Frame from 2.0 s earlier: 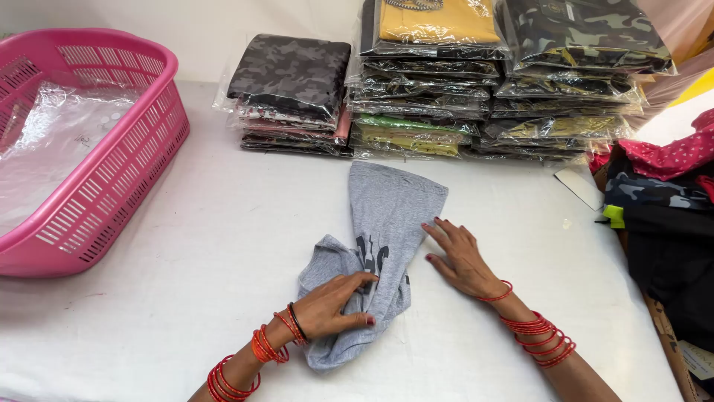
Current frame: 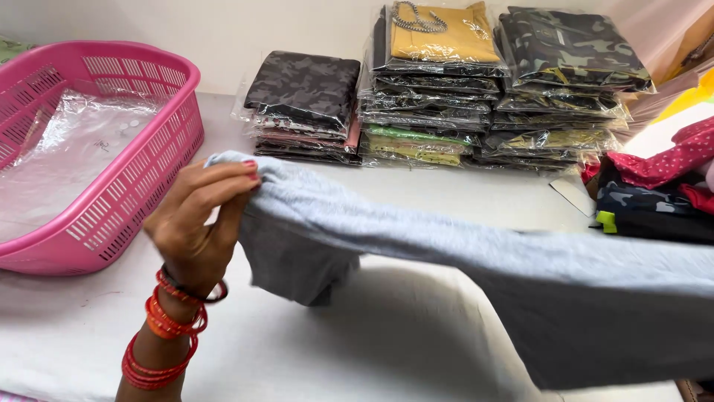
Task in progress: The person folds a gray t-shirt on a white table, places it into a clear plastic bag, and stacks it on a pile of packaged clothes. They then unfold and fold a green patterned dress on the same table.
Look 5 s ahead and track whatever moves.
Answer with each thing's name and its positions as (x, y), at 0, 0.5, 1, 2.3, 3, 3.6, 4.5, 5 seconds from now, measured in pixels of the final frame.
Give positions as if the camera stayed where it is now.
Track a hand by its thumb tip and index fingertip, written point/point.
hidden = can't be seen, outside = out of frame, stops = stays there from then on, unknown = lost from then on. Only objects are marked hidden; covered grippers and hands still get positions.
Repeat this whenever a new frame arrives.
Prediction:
gray t-shirt: (480, 274) (511, 290) (450, 269) (448, 262) (445, 306) (429, 313) (421, 271) (423, 275)
left hand: (250, 179)/(244, 175) (276, 156)/(277, 157) (316, 203)/(320, 173) (339, 338)/(331, 312) (341, 327)/(338, 310) (333, 193)/(331, 187) (318, 156)/(317, 152) (321, 159)/(313, 155)

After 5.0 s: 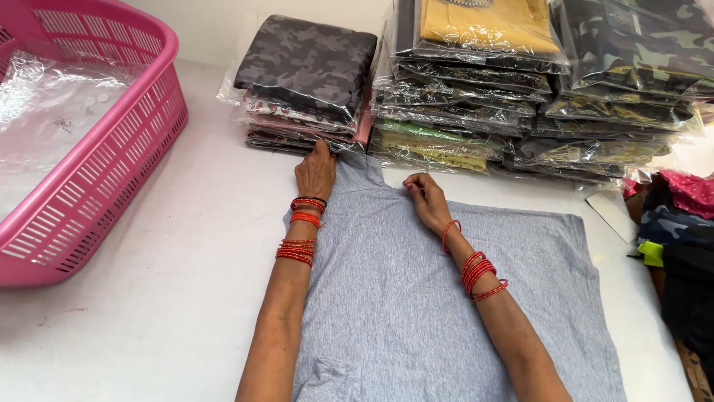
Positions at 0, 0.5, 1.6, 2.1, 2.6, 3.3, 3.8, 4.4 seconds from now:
gray t-shirt: (441, 307) (437, 304) (451, 304) (456, 301) (453, 305) (456, 306) (460, 319) (460, 319)
left hand: (331, 155)/(322, 150) (331, 156)/(322, 153) (302, 238)/(280, 221) (304, 319)/(286, 291) (284, 343)/(262, 297) outside (333, 371)/(346, 338) (267, 235)/(248, 207)
right hand: (406, 190)/(403, 189) (393, 199)/(394, 198) unknown

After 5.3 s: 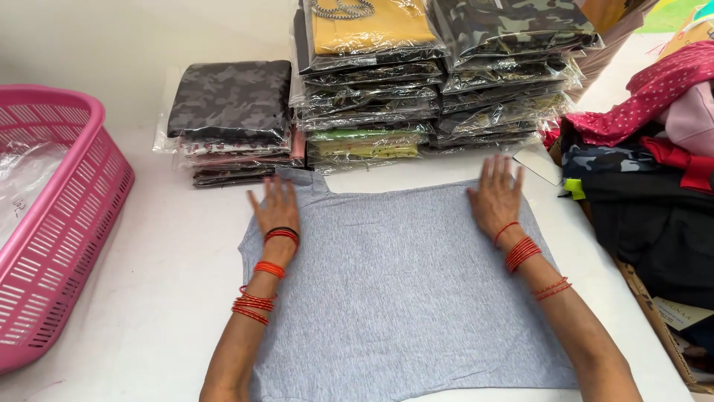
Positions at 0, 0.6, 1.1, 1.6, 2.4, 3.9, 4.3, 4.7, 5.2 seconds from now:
gray t-shirt: (399, 288) (399, 288) (399, 288) (399, 288) (399, 288) (401, 289) (394, 284) (406, 272) (403, 268)
left hand: (292, 209)/(290, 181) (314, 202)/(317, 183) (396, 299)/(392, 264) (265, 321)/(276, 278) outside outside (299, 350)/(308, 338) (289, 247)/(277, 233) (262, 310)/(251, 320)
right hand: (462, 189)/(482, 161) (482, 181)/(496, 161) (399, 320)/(398, 275) (528, 303)/(548, 263) outside/(538, 353) outside/(565, 375) (586, 375)/(571, 355) (555, 285)/(554, 266) (560, 281)/(564, 263)

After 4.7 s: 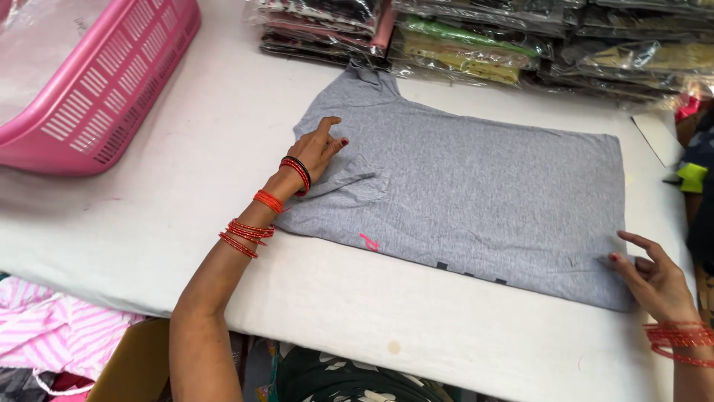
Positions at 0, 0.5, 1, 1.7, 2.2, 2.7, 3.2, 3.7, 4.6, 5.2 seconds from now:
gray t-shirt: (460, 199) (457, 194) (455, 195) (452, 195) (447, 189) (449, 184) (450, 192) (450, 192) (443, 193) (430, 192)
left hand: (346, 139)/(336, 122) (305, 193)/(292, 200) (272, 221)/(265, 215) (279, 232)/(276, 210) (396, 228)/(393, 220) (396, 229)/(409, 219) (378, 292)/(393, 251) (327, 208)/(331, 172) (310, 173)/(299, 161) (300, 224)/(303, 214)
right hand: (616, 262)/(624, 243) (622, 260)/(636, 244) (624, 279)/(657, 259) (634, 285)/(667, 262) (592, 262)/(600, 252) (583, 245)/(588, 217) (606, 269)/(636, 242) (453, 266)/(446, 227) (329, 191)/(342, 166) (350, 215)/(346, 209)

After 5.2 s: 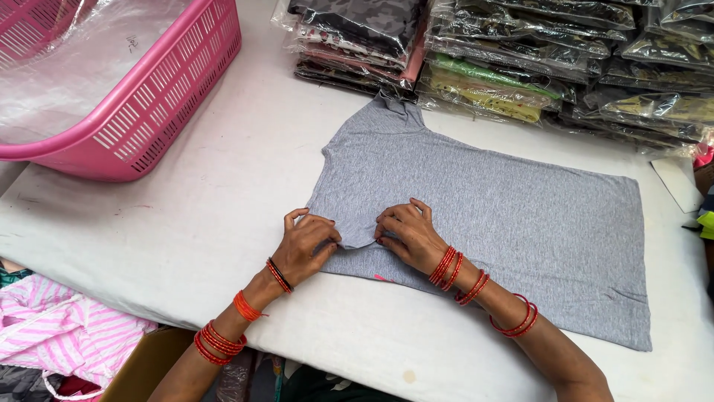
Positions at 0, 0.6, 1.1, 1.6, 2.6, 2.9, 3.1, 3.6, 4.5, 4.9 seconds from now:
gray t-shirt: (474, 229) (478, 228) (478, 228) (478, 228) (475, 229) (473, 235) (459, 240) stops
left hand: (333, 248)/(337, 238) (350, 261)/(352, 227) (323, 259)/(324, 219) (372, 129)/(351, 105) (374, 126)/(374, 117) (343, 172)/(353, 162) (322, 201)/(346, 193) (299, 156)/(298, 141) (381, 165)/(387, 141) (396, 203)/(407, 177)
right hand: (382, 243)/(379, 237) (357, 272)/(352, 229) (425, 284)/(413, 246) (594, 193)/(602, 173) (621, 190)/(624, 173) (626, 225)/(622, 220) (624, 244)/(621, 236) (617, 239)/(615, 236) (567, 219)/(573, 199) (585, 217)/(612, 194)

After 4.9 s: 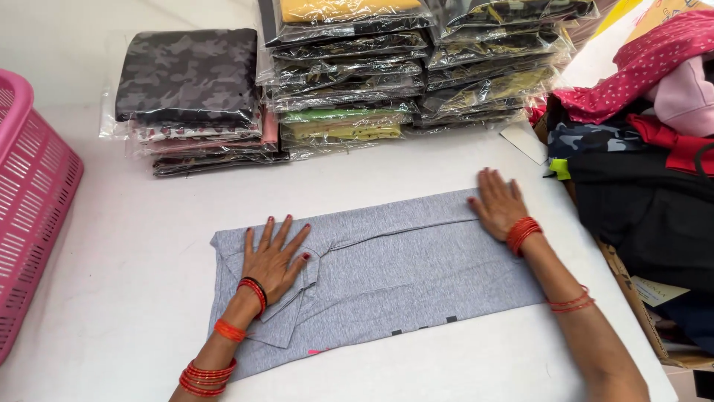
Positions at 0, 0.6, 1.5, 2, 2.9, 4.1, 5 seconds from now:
gray t-shirt: (374, 270) (374, 270) (379, 269) (376, 274) (367, 268) (379, 267) (330, 273)
left hand: (305, 258)/(307, 228) (275, 278)/(265, 265) (254, 301)/(254, 288) (239, 261)/(230, 241) (260, 273)/(250, 242) (350, 297)/(351, 276) (231, 335)/(256, 306)
right hand: (468, 199)/(480, 170) (493, 206)/(508, 174) (293, 260)/(280, 254) (279, 283)/(258, 266) (472, 214)/(491, 186) (506, 214)/(516, 214) (291, 223)/(302, 217)

